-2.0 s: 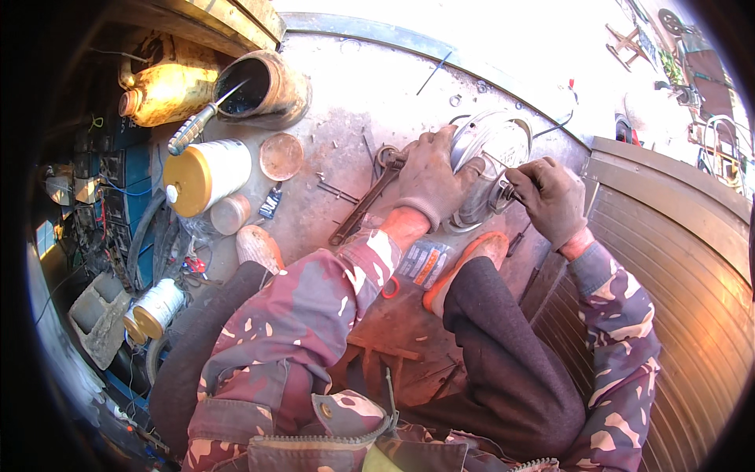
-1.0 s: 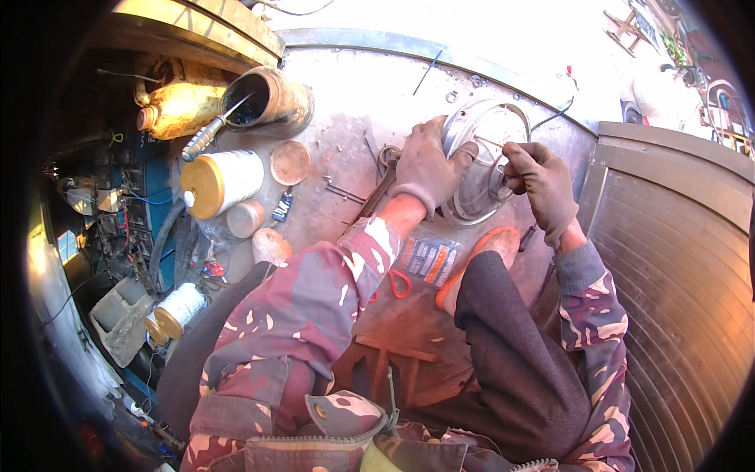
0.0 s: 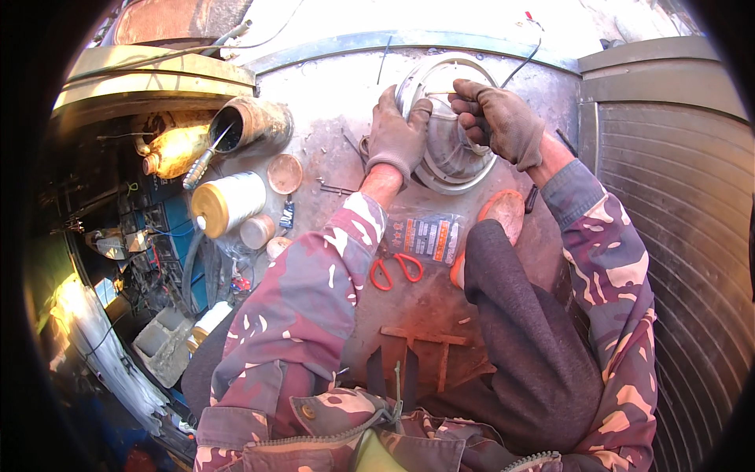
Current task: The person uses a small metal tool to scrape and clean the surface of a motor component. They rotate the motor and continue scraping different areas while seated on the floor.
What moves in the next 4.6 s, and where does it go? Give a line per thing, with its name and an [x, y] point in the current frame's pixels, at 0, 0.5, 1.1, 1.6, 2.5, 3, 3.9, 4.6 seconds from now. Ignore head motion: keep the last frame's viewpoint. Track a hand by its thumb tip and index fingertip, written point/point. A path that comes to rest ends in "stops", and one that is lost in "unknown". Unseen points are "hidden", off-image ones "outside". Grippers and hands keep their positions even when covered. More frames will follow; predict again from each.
round silver hub motor: [448, 122] [443, 115] [427, 122] [413, 140] stops
small metal hex key: [446, 94] [445, 90] [450, 99] [457, 113] [440, 166] [425, 199] [426, 208] [431, 200]
left hand: [426, 102]/[387, 87] [426, 99]/[389, 87] [428, 112]/[392, 96] [331, 139]/[322, 141] [345, 161]/[352, 152] [384, 176]/[404, 177] [394, 181]/[408, 191] [404, 176]/[411, 188]
right hand: [458, 80]/[450, 96] [453, 77]/[451, 95] [462, 91]/[461, 108] [473, 111]/[464, 126] [451, 177]/[453, 185] [437, 215]/[446, 218] [441, 219]/[448, 231] [445, 207]/[456, 203]

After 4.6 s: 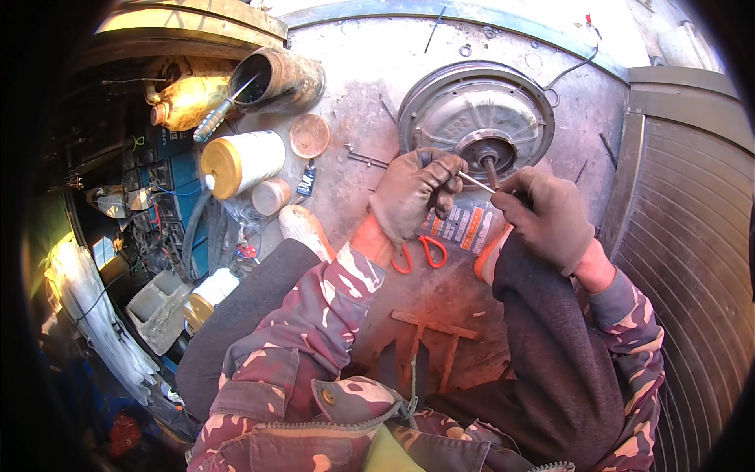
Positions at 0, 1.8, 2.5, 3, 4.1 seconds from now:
round silver hub motor: [477, 123] [497, 108] stops
small metal hex key: [480, 185] [538, 182] [512, 170] stops
small silver screw: [458, 173] [518, 162] [495, 159] stops
left hand: [453, 154]/[458, 168] [471, 82]/[450, 79] [487, 68]/[443, 62] [491, 70]/[447, 64] [483, 73]/[442, 63]
right hand: [496, 195]/[506, 193] [557, 193]/[555, 201] [530, 180]/[534, 179] [528, 172]/[534, 168] [528, 175]/[531, 151]

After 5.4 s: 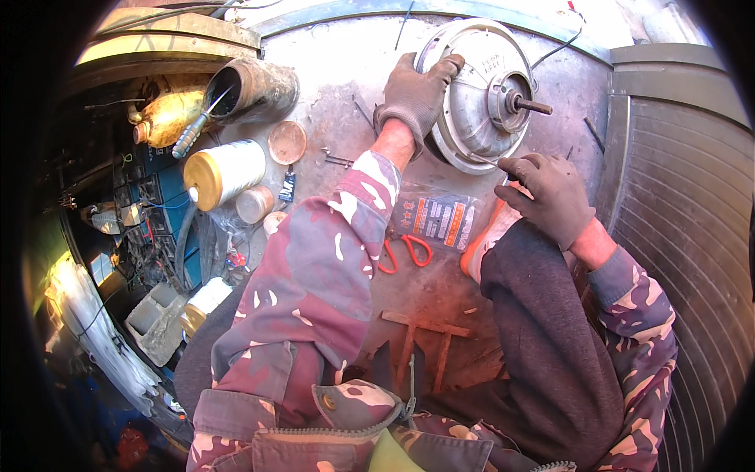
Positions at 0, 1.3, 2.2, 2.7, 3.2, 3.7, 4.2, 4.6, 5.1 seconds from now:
right hand: [504, 190]/[505, 163] [496, 176]/[511, 165] [495, 164]/[494, 191] [495, 164]/[504, 170] [500, 174]/[513, 170] [493, 181]/[503, 164] [507, 155]/[506, 166] [496, 168]/[501, 182] [492, 176]/[505, 167]

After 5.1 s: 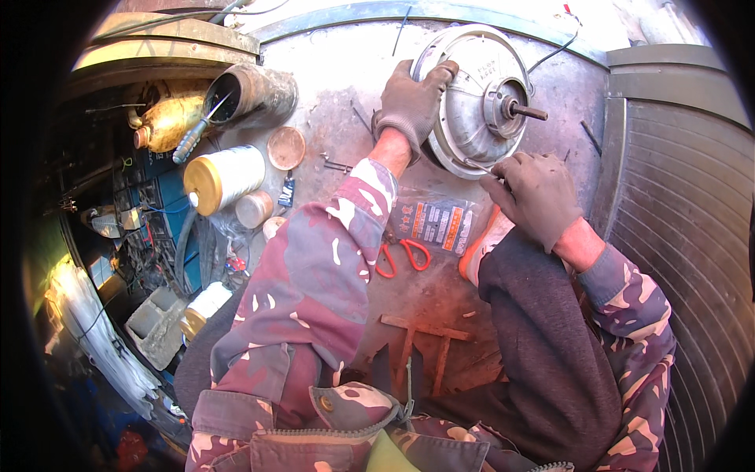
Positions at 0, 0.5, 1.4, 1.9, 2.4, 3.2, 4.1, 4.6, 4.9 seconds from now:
small metal hex key: [485, 170] [489, 170] [487, 171] [483, 169] [482, 170] [482, 169] [480, 165] [487, 159] [487, 151]
left hand: [448, 70]/[426, 72] [450, 68]/[430, 71] [449, 70]/[425, 72] [444, 72]/[425, 72] [447, 68]/[428, 74] [449, 69]/[428, 72] [450, 67]/[428, 69] [450, 49]/[420, 54] [452, 45]/[418, 52]
right hand: [489, 181]/[502, 171] [497, 173]/[512, 161] [502, 154]/[497, 180] [488, 172]/[495, 192] [483, 185]/[498, 173] [487, 174]/[497, 183] [489, 163]/[486, 176] [496, 158]/[482, 141] [500, 156]/[491, 141]

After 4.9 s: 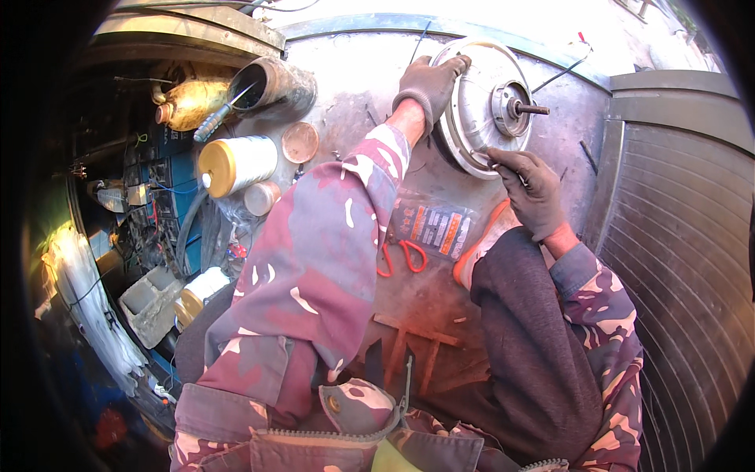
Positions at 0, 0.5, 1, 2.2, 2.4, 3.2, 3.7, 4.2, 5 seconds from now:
round silver hub motor: [480, 107] [481, 107] [487, 108] [478, 107] [477, 106] [471, 104] [469, 107] [474, 113] [459, 122]
small metal hex key: [488, 160] [489, 151] [508, 135] [480, 151] [479, 153] [468, 176] [466, 177] [458, 179] [453, 204]
left hand: [465, 61]/[433, 65] [467, 57]/[432, 62] [468, 57]/[430, 61] [465, 56]/[442, 62] [466, 55]/[443, 62] [468, 57]/[440, 65] [460, 70]/[440, 73] [458, 81]/[441, 83] [442, 114]/[425, 103]
right hand: [500, 166]/[493, 152] [501, 158]/[498, 145] [510, 147]/[505, 133] [487, 161]/[492, 156] [486, 157]/[487, 156] [468, 164]/[465, 189] [473, 160]/[462, 181] [468, 165]/[457, 184] [462, 187]/[453, 200]

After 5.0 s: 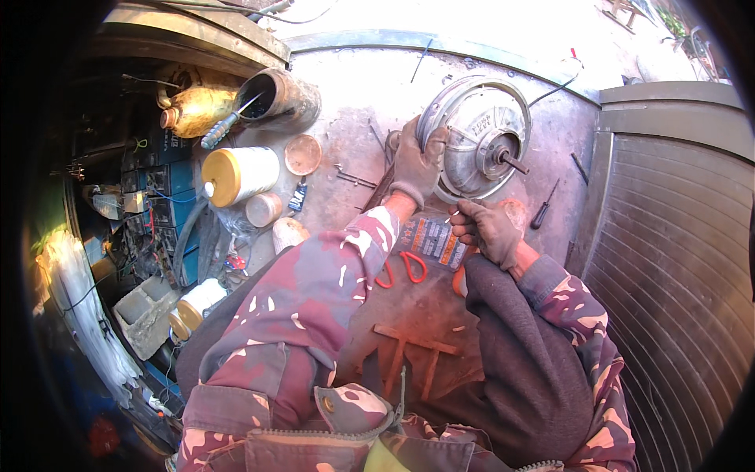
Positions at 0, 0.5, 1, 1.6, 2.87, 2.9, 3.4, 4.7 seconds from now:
round silver hub motor: [475, 139] [448, 147] stops
small metal hex key: [453, 216] [456, 225] [450, 222] [452, 227] [453, 229] [454, 229] [476, 170] [465, 166]
small silver screw: hidden hidden hidden hidden hidden hidden [418, 151] [448, 145]
left hand: [445, 130]/[427, 119] [364, 155]/[362, 153] [338, 165]/[335, 163] [330, 161]/[332, 158] [357, 180]/[347, 182] [355, 178]/[348, 181] [402, 148]/[413, 144] [436, 151]/[453, 145]
right hand: [462, 199]/[453, 211] [463, 206]/[456, 210] [456, 214]/[450, 217] [458, 218]/[453, 221] [462, 218]/[453, 226] [464, 216]/[455, 225] [499, 165]/[479, 180] [481, 175]/[456, 198]

